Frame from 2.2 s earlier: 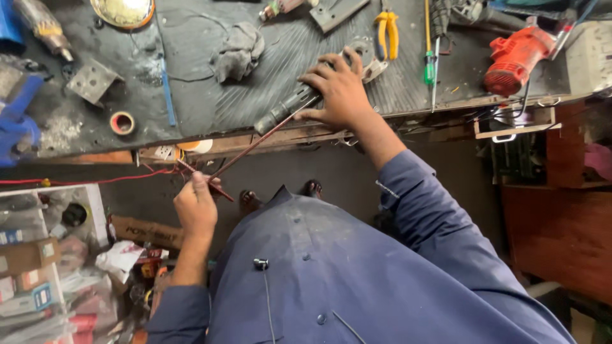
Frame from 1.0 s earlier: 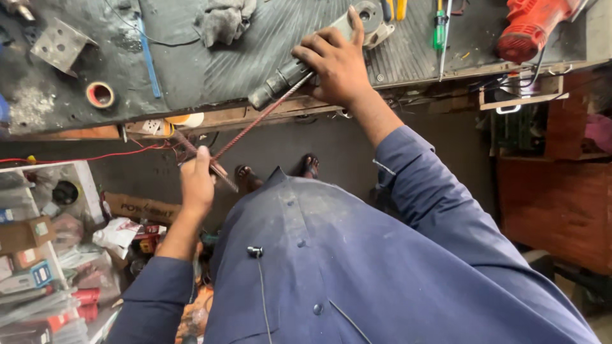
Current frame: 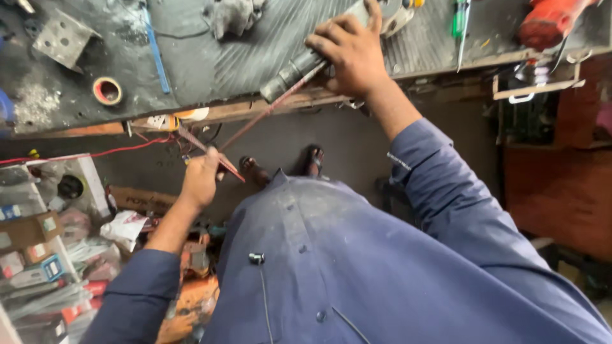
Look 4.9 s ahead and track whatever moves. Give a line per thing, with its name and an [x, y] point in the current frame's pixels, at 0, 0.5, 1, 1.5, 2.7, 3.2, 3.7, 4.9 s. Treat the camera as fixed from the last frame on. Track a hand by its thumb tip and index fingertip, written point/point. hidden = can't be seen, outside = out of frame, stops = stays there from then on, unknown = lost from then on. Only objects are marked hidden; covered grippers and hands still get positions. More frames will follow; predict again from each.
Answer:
red T-handle wrench: [263, 114] [258, 114] [265, 119] [275, 114] [272, 105] [268, 112] [277, 113] [272, 109]
left hand: [212, 149]/[229, 171] [227, 168]/[197, 137] [204, 138]/[234, 157] [252, 166]/[228, 142] [241, 150]/[231, 128] [226, 134]/[238, 129] [239, 153]/[241, 134] [226, 151]/[229, 146]

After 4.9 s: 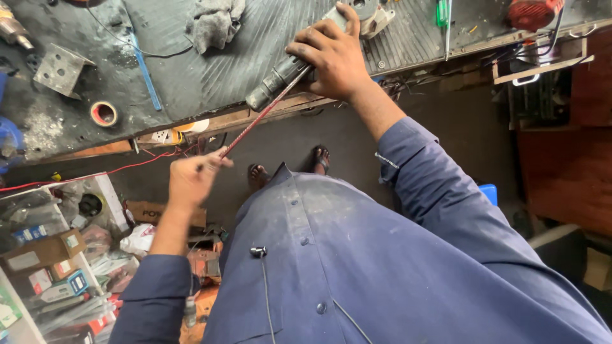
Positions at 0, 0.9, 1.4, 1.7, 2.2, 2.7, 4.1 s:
red T-handle wrench: [260, 117] [259, 130] [249, 123] [255, 119] [256, 122] [264, 124] [255, 128]
left hand: [218, 161]/[222, 156] [233, 177]/[226, 162] [188, 158]/[181, 145] [230, 166]/[218, 147] [197, 142]/[215, 133] [244, 168]/[234, 146] [201, 151]/[210, 144]

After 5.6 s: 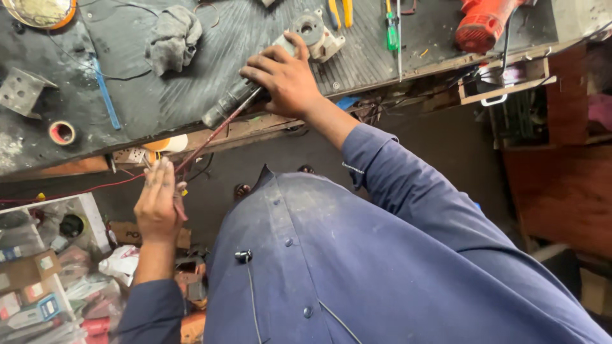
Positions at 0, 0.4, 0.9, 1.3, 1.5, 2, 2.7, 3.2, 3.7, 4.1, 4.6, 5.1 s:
red T-handle wrench: [212, 136] [212, 142] [223, 146] [215, 145] [213, 146] [212, 146] [219, 143] [210, 150] [211, 155] [212, 151] [210, 148] [217, 150]
grey hammer drill gear housing: [271, 73] [274, 72] [275, 74] [266, 74] [263, 75] [260, 79] [259, 82] [244, 92] [243, 94] [244, 93] [252, 82] [258, 79]
left hand: [181, 181]/[169, 163] [162, 152]/[198, 168] [177, 188]/[159, 170] [170, 198]/[162, 171] [179, 184]/[166, 169] [171, 182]/[194, 176] [155, 185]/[169, 184] [176, 191]/[172, 181] [176, 205]/[152, 181] [160, 179]/[190, 190] [182, 189]/[163, 168] [173, 200]/[160, 179]
right hand: [261, 104]/[243, 72] [264, 103]/[244, 71] [244, 123]/[220, 98] [236, 113]/[223, 100] [235, 112]/[222, 101] stops

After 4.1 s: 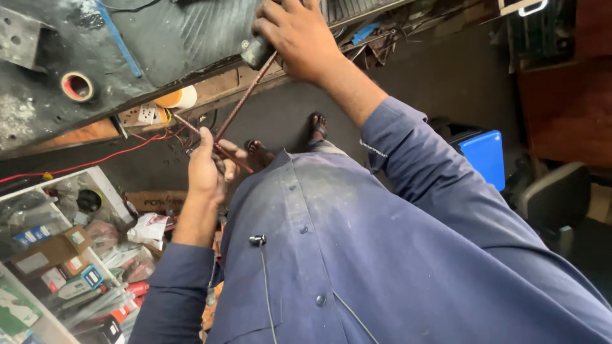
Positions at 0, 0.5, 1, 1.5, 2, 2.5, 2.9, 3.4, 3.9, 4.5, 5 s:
red T-handle wrench: [249, 91] [251, 86] [259, 88] [252, 82] [254, 83] [260, 87] [256, 84] [251, 83] [261, 84] [256, 81] [260, 85]
grey hammer drill gear housing: [288, 10] outside outside outside outside outside outside outside outside outside outside
left hand: [200, 129]/[230, 139] [227, 136]/[204, 114] [221, 149]/[202, 128] [209, 131]/[214, 119] [217, 146]/[200, 123] [234, 155]/[206, 129] [203, 128]/[216, 121] [232, 147]/[206, 120] [211, 141]/[202, 124] [210, 148]/[198, 136] [211, 133]/[228, 150]

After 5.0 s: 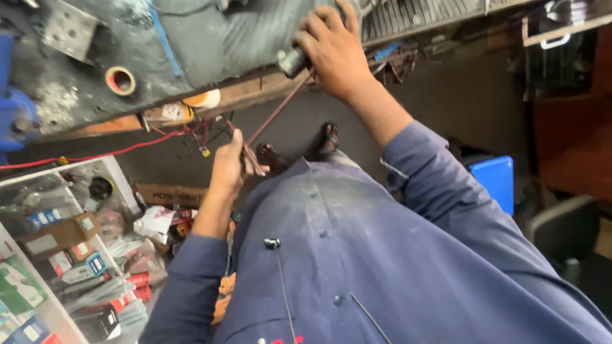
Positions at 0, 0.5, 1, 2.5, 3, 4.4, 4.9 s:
grey hammer drill gear housing: [337, 13] [330, 24] [328, 25] [314, 41] stops
left hand: [237, 137]/[250, 155] [236, 129]/[248, 132] [239, 145]/[242, 149] [231, 142]/[244, 155] [194, 155]/[186, 138] [226, 173]/[230, 130] [225, 179]/[231, 141]
right hand: [317, 57]/[301, 41] [320, 58]/[302, 43] [318, 55]/[301, 40] [273, 109]/[264, 107] [271, 107]/[269, 106] [270, 108]/[264, 97] [271, 108]/[264, 97]

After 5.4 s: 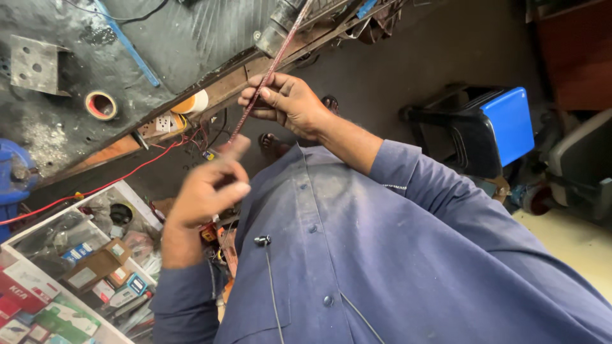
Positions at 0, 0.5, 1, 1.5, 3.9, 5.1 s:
red T-handle wrench: [266, 76] [267, 79] [263, 86] [262, 74] outside outside
grey hammer drill gear housing: [288, 9] [288, 9] [288, 9] [288, 9] [288, 9] outside
left hand: [236, 177]/[232, 140] [222, 167]/[209, 125] [192, 154]/[178, 128] [174, 155]/[169, 136] outside outside

